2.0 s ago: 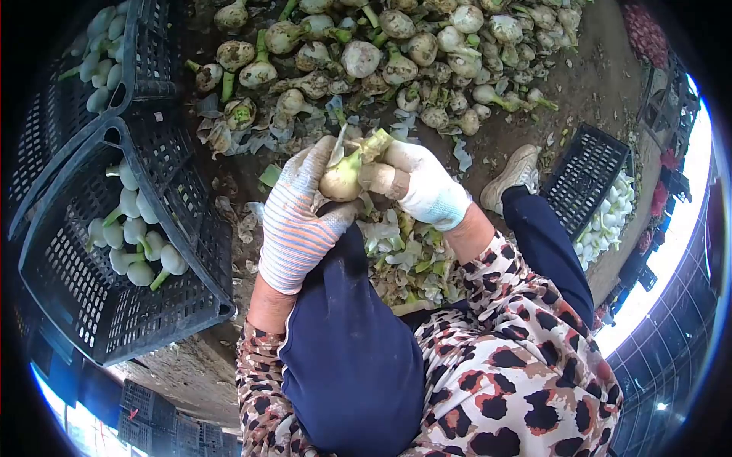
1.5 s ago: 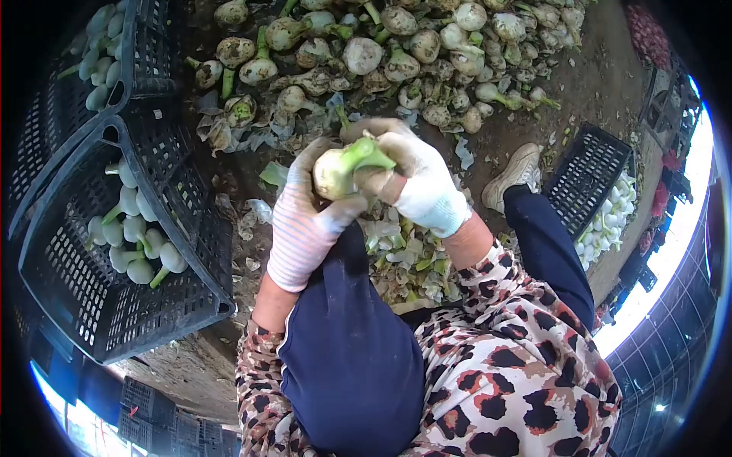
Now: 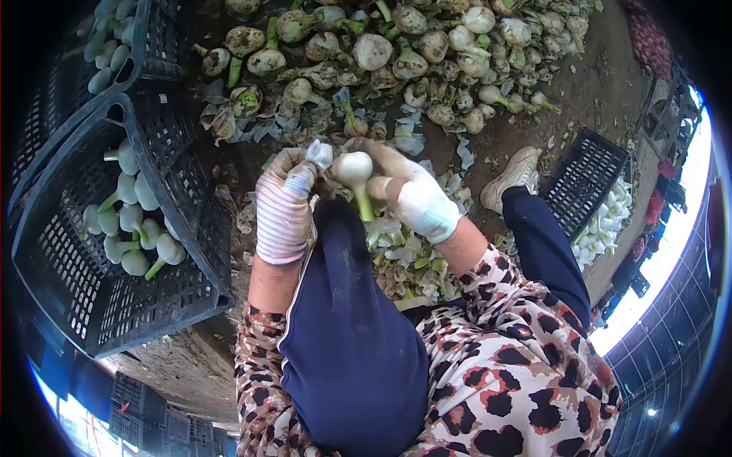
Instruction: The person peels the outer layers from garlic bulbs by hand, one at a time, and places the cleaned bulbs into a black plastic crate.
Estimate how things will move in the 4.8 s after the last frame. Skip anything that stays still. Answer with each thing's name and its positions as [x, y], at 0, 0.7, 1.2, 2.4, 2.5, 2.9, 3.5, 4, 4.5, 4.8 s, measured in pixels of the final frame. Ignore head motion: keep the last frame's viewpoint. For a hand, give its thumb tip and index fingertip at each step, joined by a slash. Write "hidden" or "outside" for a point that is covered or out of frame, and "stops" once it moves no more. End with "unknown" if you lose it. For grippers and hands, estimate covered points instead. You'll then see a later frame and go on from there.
garlic bulb with green stalk: [353, 169] [341, 170] [336, 199] [282, 153] hidden hidden hidden hidden hidden hidden
pink-tinged garlic bulb: [372, 51] [372, 51] [372, 51] [372, 51] [368, 49] [353, 98] [342, 153] [344, 163] [327, 175] [327, 162]
left hand: [315, 160]/[327, 161] [327, 165]/[337, 148] [324, 168]/[346, 186] [228, 134]/[261, 110] unknown
right hand: [373, 187]/[360, 142] [355, 193]/[361, 142] [361, 210]/[350, 175] [392, 119]/[369, 84] [376, 74]/[351, 50] [381, 95]/[355, 68] [361, 156]/[351, 122] [364, 160]/[349, 138] [364, 171]/[349, 154] [364, 165]/[354, 128]

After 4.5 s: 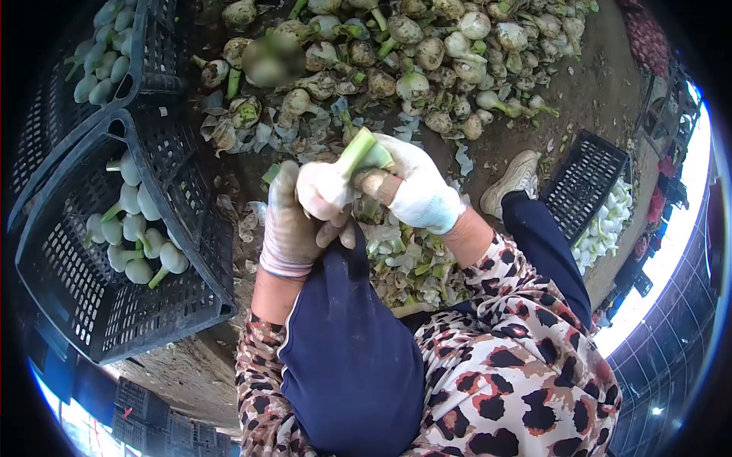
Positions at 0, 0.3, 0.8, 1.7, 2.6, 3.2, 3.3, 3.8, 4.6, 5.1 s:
pink-tinged garlic bulb: [324, 189] [324, 176] [313, 182] [328, 190] [333, 193] [104, 190] stops
dirt-speckled garlic bulb: [412, 87] [412, 87] [412, 87] [412, 87] [412, 87] [351, 166] [346, 170] [341, 184] [332, 173] [339, 200]
left hand: [275, 166]/[342, 197] [350, 194]/[317, 146] [329, 181]/[315, 153] [320, 191]/[318, 160] [304, 215]/[307, 188] [371, 195]/[333, 132] [363, 199]/[329, 136] [362, 211]/[330, 147] [314, 168]/[319, 164] [321, 224]/[327, 163]
right hand: [361, 183]/[345, 166] [360, 178]/[350, 141] [355, 204]/[351, 186] [366, 183]/[352, 162] [377, 202]/[349, 173] [371, 139]/[357, 138] [383, 141]/[358, 135] [366, 170]/[348, 161] [367, 184]/[365, 165] [364, 172]/[357, 169]

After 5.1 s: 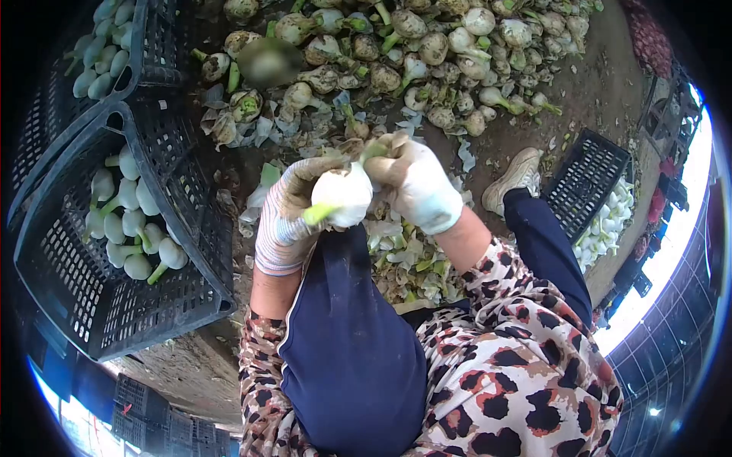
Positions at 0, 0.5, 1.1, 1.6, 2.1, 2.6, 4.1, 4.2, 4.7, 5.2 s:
dirt-speckled garlic bulb: [342, 194] [361, 172] [354, 178] [359, 172] [365, 220] [220, 156] hidden hidden hidden hidden
small garlic bulb with thin stalk: [357, 129] [357, 129] [357, 129] [357, 129] [357, 129] [366, 127] [335, 177] [332, 172] [330, 187] [324, 175]
left hand: [324, 219]/[330, 157] [350, 196]/[339, 162] [319, 171]/[328, 172] [237, 161]/[248, 150] [333, 196]/[335, 190] [143, 176]/[203, 112] [352, 196]/[333, 154] [338, 189]/[329, 151] [316, 197]/[340, 153] [321, 179]/[319, 152]
right hand: [368, 167]/[360, 163] [374, 188]/[363, 142] [369, 196]/[358, 154] [380, 194]/[344, 174] [393, 221]/[356, 232] [369, 121]/[375, 102] [363, 169]/[341, 159] [358, 171]/[339, 164] [363, 169]/[351, 162] [375, 153]/[367, 150]

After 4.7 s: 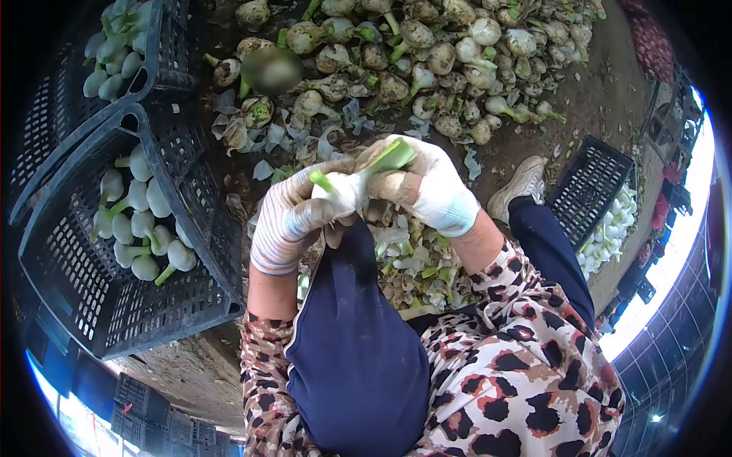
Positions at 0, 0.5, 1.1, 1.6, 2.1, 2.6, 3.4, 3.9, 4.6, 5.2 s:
large garlic bulb with thick stalk: [393, 87] [393, 87] [393, 87] [393, 87] [393, 87] [393, 87] [357, 165] [353, 187] [361, 192] [369, 175]
left hand: [329, 203]/[351, 161] [334, 186]/[330, 159] [372, 222]/[341, 175] [336, 190]/[335, 168] [349, 203]/[334, 156] [24, 232]/[80, 73] [364, 191]/[338, 130] [376, 212]/[340, 147] [360, 216]/[346, 155] [355, 205]/[342, 161]
right hand: [374, 177]/[362, 170] [384, 162]/[377, 158] [373, 200]/[368, 186] [374, 189]/[369, 176] [388, 190]/[373, 167] [393, 145]/[378, 115] [370, 171]/[362, 142] [385, 172]/[367, 148] [392, 132]/[398, 129] [381, 198]/[364, 149]

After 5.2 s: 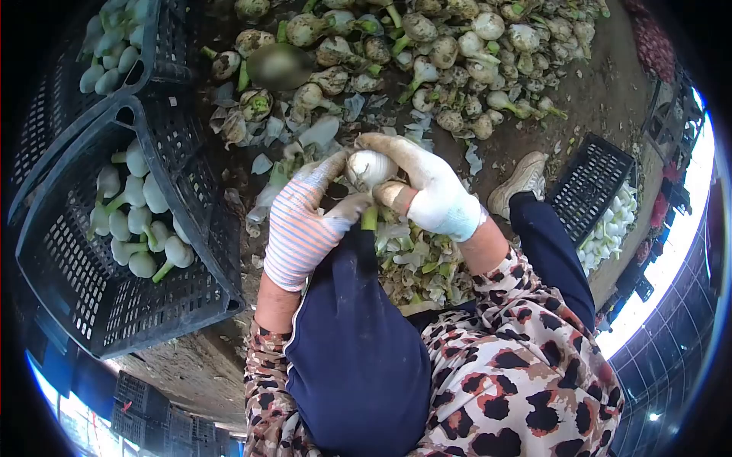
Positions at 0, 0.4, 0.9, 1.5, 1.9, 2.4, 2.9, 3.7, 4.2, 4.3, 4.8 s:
large garlic bulb with thick stalk: [371, 169] [368, 176] [362, 171] [338, 178] [344, 198] [340, 193] [339, 208] [357, 231] [106, 216] stops
left hand: [356, 199]/[343, 155] [331, 175]/[334, 173] [226, 161]/[242, 146] [313, 171]/[329, 145] [322, 173]/[335, 147] [325, 180]/[306, 143] [303, 187]/[312, 144] [371, 216]/[353, 169] [254, 199]/[261, 151] [284, 160]/[260, 140] [400, 197]/[397, 180]
right hand: [384, 193]/[365, 143] [386, 196]/[366, 145] [382, 198]/[356, 164] [369, 197]/[370, 169] [367, 189]/[367, 177] [363, 201]/[356, 179] [382, 180]/[366, 164] [373, 169]/[356, 148] [353, 166]/[341, 147] [388, 177]/[380, 158] [370, 110]/[348, 80]

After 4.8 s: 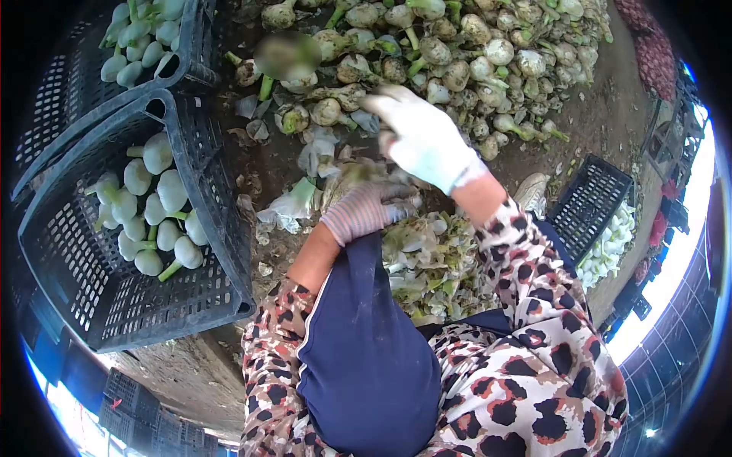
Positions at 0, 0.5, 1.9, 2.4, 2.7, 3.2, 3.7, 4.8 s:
garlic bulb with ragged skin: [292, 118] [310, 164] [378, 213] [380, 176] [377, 187] [366, 185] [366, 185] [172, 191]
beige garlic bulb: [327, 112] [327, 112] [327, 112] [327, 112] [327, 112] [327, 112] [327, 112] [318, 143]
left hand: [411, 212]/[408, 197] [342, 186]/[297, 140] [384, 248]/[356, 158] [362, 208]/[353, 171] [367, 207]/[358, 203] [320, 178]/[332, 172] [272, 165]/[270, 141] [335, 180]/[297, 141]
right hand: [389, 128]/[370, 98] [331, 147]/[333, 141] [389, 183]/[381, 173] [389, 200]/[382, 150] [391, 205]/[371, 166] [382, 207]/[365, 162] [387, 200]/[359, 184] [327, 145]/[318, 134]

